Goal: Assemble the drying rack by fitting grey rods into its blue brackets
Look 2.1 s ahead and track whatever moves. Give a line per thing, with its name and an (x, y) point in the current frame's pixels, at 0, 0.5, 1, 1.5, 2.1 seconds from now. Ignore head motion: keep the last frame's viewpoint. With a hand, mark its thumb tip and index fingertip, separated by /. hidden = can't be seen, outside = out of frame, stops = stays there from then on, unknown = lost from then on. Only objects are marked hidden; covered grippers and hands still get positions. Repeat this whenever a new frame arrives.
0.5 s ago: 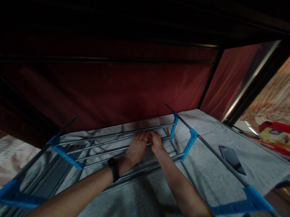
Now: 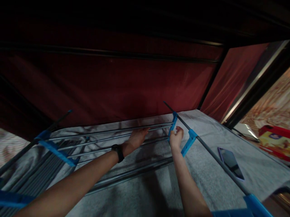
grey drying rack frame with blue brackets: (134, 172) (133, 172) (132, 173) (132, 174) (130, 178)
left hand: (147, 134)/(151, 130) (144, 135)/(151, 131) (145, 134)/(149, 131) (145, 133)/(149, 131) (143, 136)/(146, 134)
right hand: (172, 132)/(175, 128) (169, 129)/(170, 126) (169, 128)/(169, 125) (169, 128)/(169, 125) (165, 129)/(167, 126)

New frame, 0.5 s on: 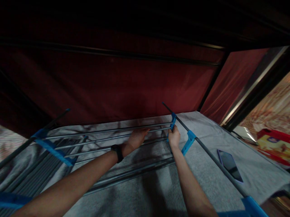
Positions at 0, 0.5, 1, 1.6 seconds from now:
grey drying rack frame with blue brackets: (132, 172) (131, 173) (131, 174) (129, 178)

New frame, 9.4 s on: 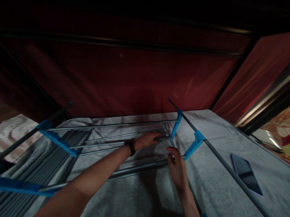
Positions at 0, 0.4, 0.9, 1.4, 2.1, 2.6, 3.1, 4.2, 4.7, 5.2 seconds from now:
grey drying rack frame with blue brackets: (129, 171) (129, 171) (129, 171) (129, 171) (129, 171) (129, 171) (129, 171) (125, 172) stops
left hand: (157, 143)/(161, 137) (160, 142)/(165, 139) (166, 137)/(172, 134) (168, 132)/(174, 127) (170, 134)/(172, 134) (170, 134)/(172, 132) (147, 138)/(147, 137) (147, 125)/(148, 119) (148, 122)/(147, 121) (148, 123)/(147, 122)
right hand: (171, 154)/(166, 150) (166, 156)/(163, 152) (170, 153)/(164, 149) (170, 152)/(164, 149) (168, 153)/(162, 151) (167, 153)/(163, 145) (176, 141)/(180, 133) (175, 121)/(177, 116) (176, 120)/(176, 118) (176, 119)/(175, 119)

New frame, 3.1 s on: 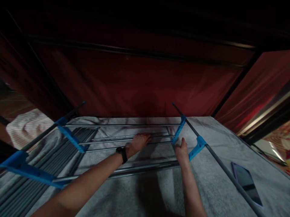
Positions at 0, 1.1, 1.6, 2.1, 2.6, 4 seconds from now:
grey drying rack frame with blue brackets: (130, 170) (131, 170) (130, 171) (130, 171) (129, 171) (121, 178)
left hand: (150, 140)/(150, 139) (152, 128)/(152, 123) (152, 125)/(151, 124) stops
right hand: (177, 145)/(182, 138) (178, 125)/(180, 121) (179, 124)/(178, 123) (179, 124)/(178, 124) (178, 125)/(177, 124) (155, 124)/(156, 122)

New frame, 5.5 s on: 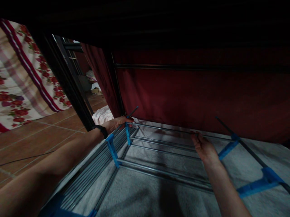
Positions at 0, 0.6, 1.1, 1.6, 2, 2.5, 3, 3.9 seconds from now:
right hand: (198, 134)/(200, 134) (230, 156)/(234, 157) unknown

